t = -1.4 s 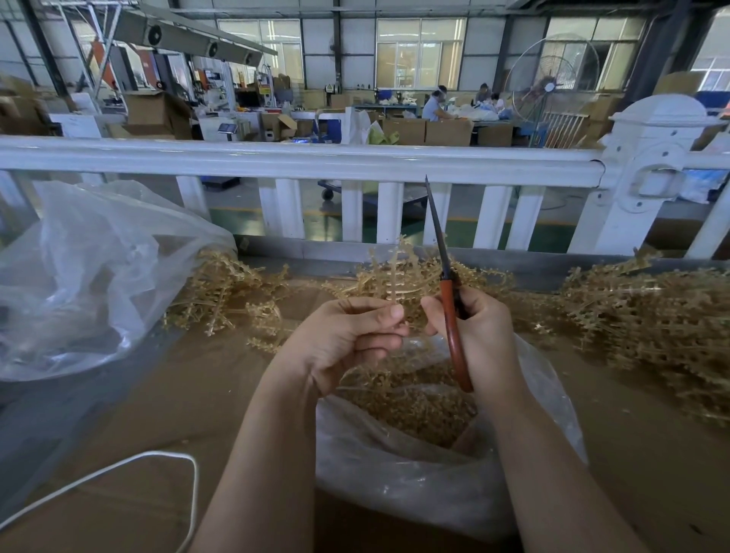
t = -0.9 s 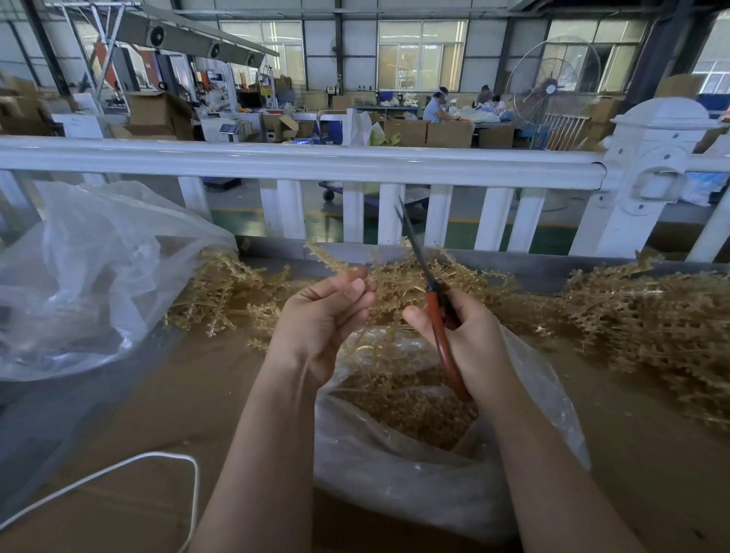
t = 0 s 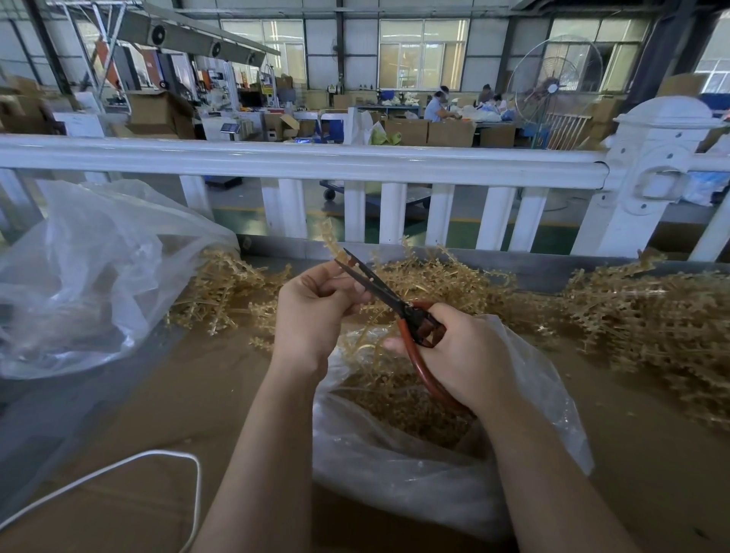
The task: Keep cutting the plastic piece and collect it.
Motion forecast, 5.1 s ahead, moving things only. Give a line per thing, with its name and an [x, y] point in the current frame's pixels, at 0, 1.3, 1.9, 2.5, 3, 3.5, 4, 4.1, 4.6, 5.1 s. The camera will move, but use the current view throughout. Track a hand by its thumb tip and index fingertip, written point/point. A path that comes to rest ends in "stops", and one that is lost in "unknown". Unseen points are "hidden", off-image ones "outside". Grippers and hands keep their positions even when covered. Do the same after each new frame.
red-handled scissors: [411, 316] [413, 312] [413, 313] [414, 309] [440, 286] [441, 285] [416, 305] stops
gold plastic leaf sprig: [347, 265] [356, 275] [357, 276] [358, 274] [398, 291] [389, 282] [366, 274] stops
left hand: [355, 292]/[363, 275] [363, 304]/[373, 298] [368, 299]/[376, 298] [370, 290]/[370, 292] [410, 308]/[409, 304] [393, 293]/[397, 298] [368, 285]/[374, 294] [366, 287]/[367, 296] [371, 284]/[379, 286] [374, 281]/[381, 283]
right hand: [384, 339]/[403, 316] [387, 336]/[413, 317] [386, 332]/[409, 317] [389, 334]/[413, 330] [411, 302]/[412, 317] [414, 303]/[416, 313] [384, 332]/[418, 315] [383, 333]/[419, 316] [387, 330]/[421, 320] [388, 327]/[422, 321]

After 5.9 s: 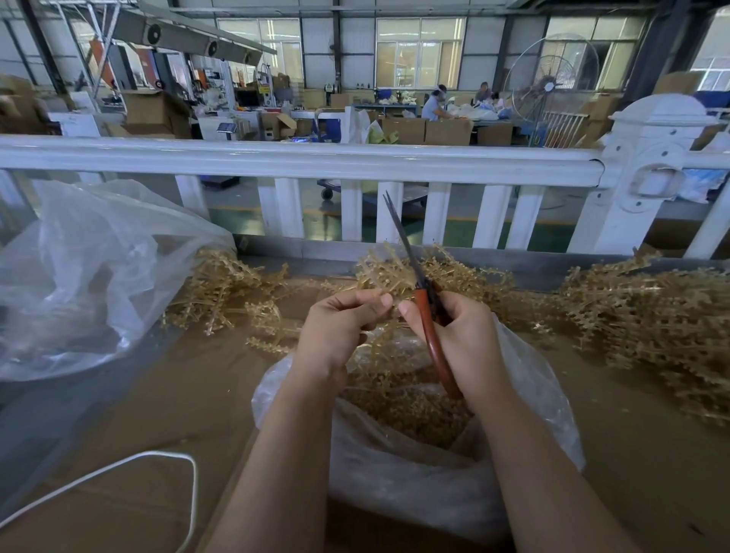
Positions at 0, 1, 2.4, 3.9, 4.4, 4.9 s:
red-handled scissors: [424, 291] [410, 304] stops
gold plastic leaf sprig: [388, 282] [369, 285] stops
left hand: [394, 299]/[391, 299] [370, 289]/[374, 292] [371, 289]/[377, 291] [367, 289]/[370, 292] [369, 296]/[376, 297] [367, 287]/[372, 289]
right hand: [399, 303]/[411, 320] [378, 331]/[412, 315] [380, 331]/[411, 315] stops

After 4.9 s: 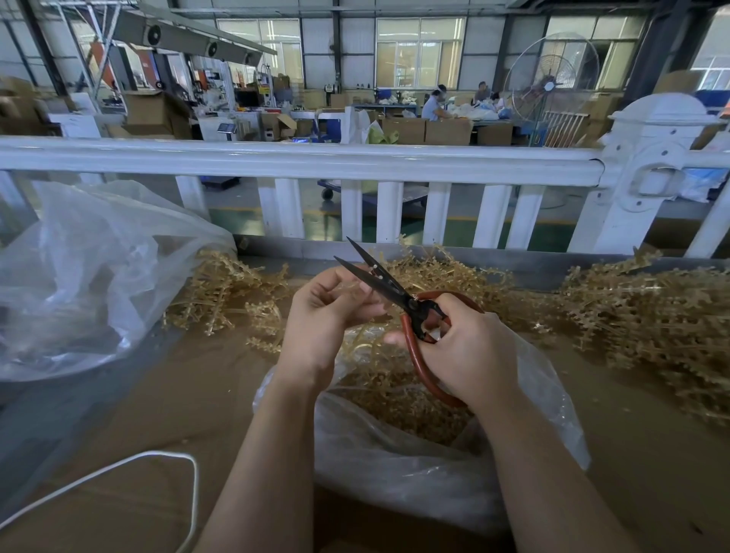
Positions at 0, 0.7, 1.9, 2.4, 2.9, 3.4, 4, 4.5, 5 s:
red-handled scissors: [414, 307] [410, 312] [414, 305] [431, 297] [435, 297] [436, 296] [436, 293] [452, 278] [464, 276]
gold plastic leaf sprig: [372, 284] [372, 290] [364, 298] [244, 301] [235, 329] [226, 359] stops
gold plastic branched sprig: hidden [368, 346] [368, 346] [368, 346] [368, 346] [383, 346] [385, 303] [402, 278] [393, 278]
left hand: [367, 288]/[372, 289] [367, 299]/[372, 289] [349, 279]/[345, 276] [238, 303]/[231, 294] [262, 319]/[211, 298] [391, 336]/[362, 335] [377, 305]/[370, 305] [396, 287]/[378, 279] [386, 289]/[366, 274]
right hand: [385, 332]/[416, 317] [383, 334]/[409, 314] [386, 328]/[412, 316] [399, 313]/[428, 315] [404, 311]/[431, 313] [406, 311]/[433, 318] [410, 306]/[431, 317] [418, 295]/[420, 303] [428, 300]/[424, 309]

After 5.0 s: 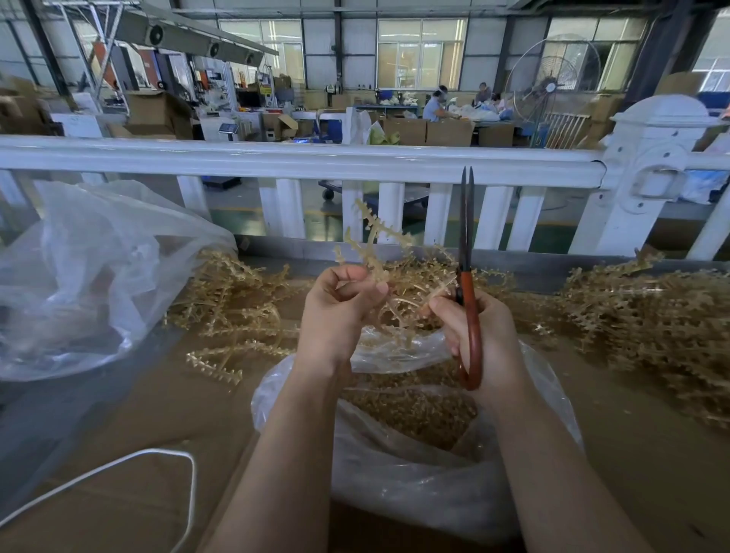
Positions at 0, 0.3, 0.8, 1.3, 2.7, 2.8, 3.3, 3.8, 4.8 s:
red-handled scissors: [465, 277] [473, 274] [464, 279] [460, 282] [455, 277] [449, 277] [451, 277] [447, 279] [422, 312]
gold plastic branched sprig: [394, 279] [391, 290] [404, 308] [399, 298] [391, 291] [392, 291] [386, 308] [384, 307] [362, 304]
left hand: [386, 290]/[367, 275] [393, 303]/[384, 294] [402, 326]/[415, 304] [365, 303]/[362, 287] [371, 270]/[362, 244] [372, 271]/[364, 246] [416, 314]/[408, 311] [406, 308]/[400, 314] [373, 293]/[382, 296]
right hand: [428, 302]/[425, 310] [438, 288]/[432, 292] [430, 291]/[427, 298] [431, 295]/[433, 309] [427, 289]/[415, 298] [418, 296]/[415, 299] [414, 304]/[418, 300] [409, 310]/[414, 300] [389, 338]/[417, 325]

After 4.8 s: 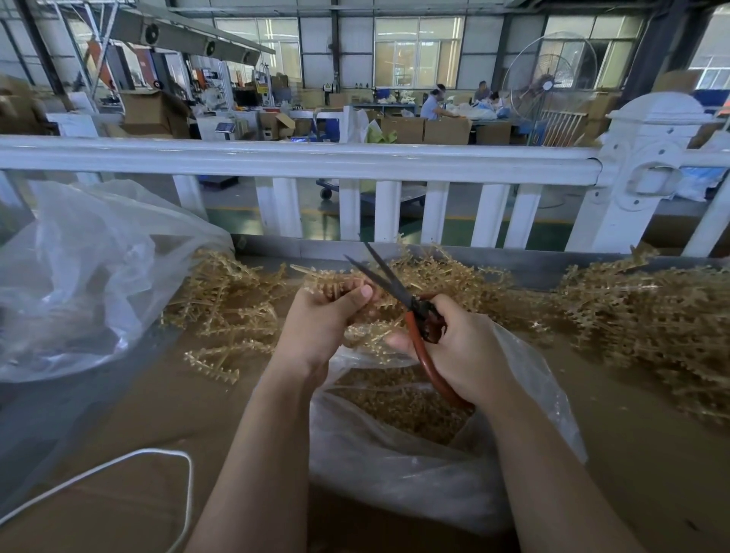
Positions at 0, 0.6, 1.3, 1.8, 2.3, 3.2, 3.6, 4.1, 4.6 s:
red-handled scissors: [416, 310] [410, 313] [407, 316] stops
gold plastic branched sprig: [356, 302] [352, 304] [349, 305] [345, 310] [340, 311] [346, 317] [347, 316] [350, 316] [354, 315]
left hand: [367, 291]/[376, 294] [366, 291]/[377, 292] [362, 296]/[370, 298] [357, 309]/[361, 303] [358, 301]/[360, 302] [350, 299]/[356, 300] [350, 304]/[354, 303] [348, 296]/[349, 297] [354, 301]/[365, 298]

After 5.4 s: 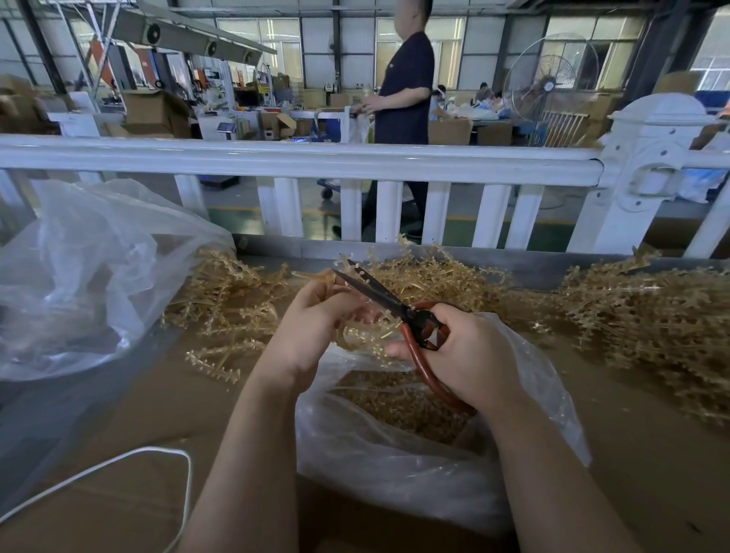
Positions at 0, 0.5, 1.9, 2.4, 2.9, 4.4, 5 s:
red-handled scissors: [411, 316] [412, 316] [411, 317] [421, 304] [410, 314] stops
left hand: [364, 297]/[368, 297] [366, 294]/[376, 311] [360, 296]/[361, 288] [360, 295]/[359, 293] [359, 299]/[354, 281] [363, 292]/[361, 292] [368, 297]/[375, 297]
right hand: [385, 342]/[407, 325] [381, 344]/[405, 320] [383, 344]/[409, 326] [403, 323]/[422, 322] [404, 326]/[412, 322] stops

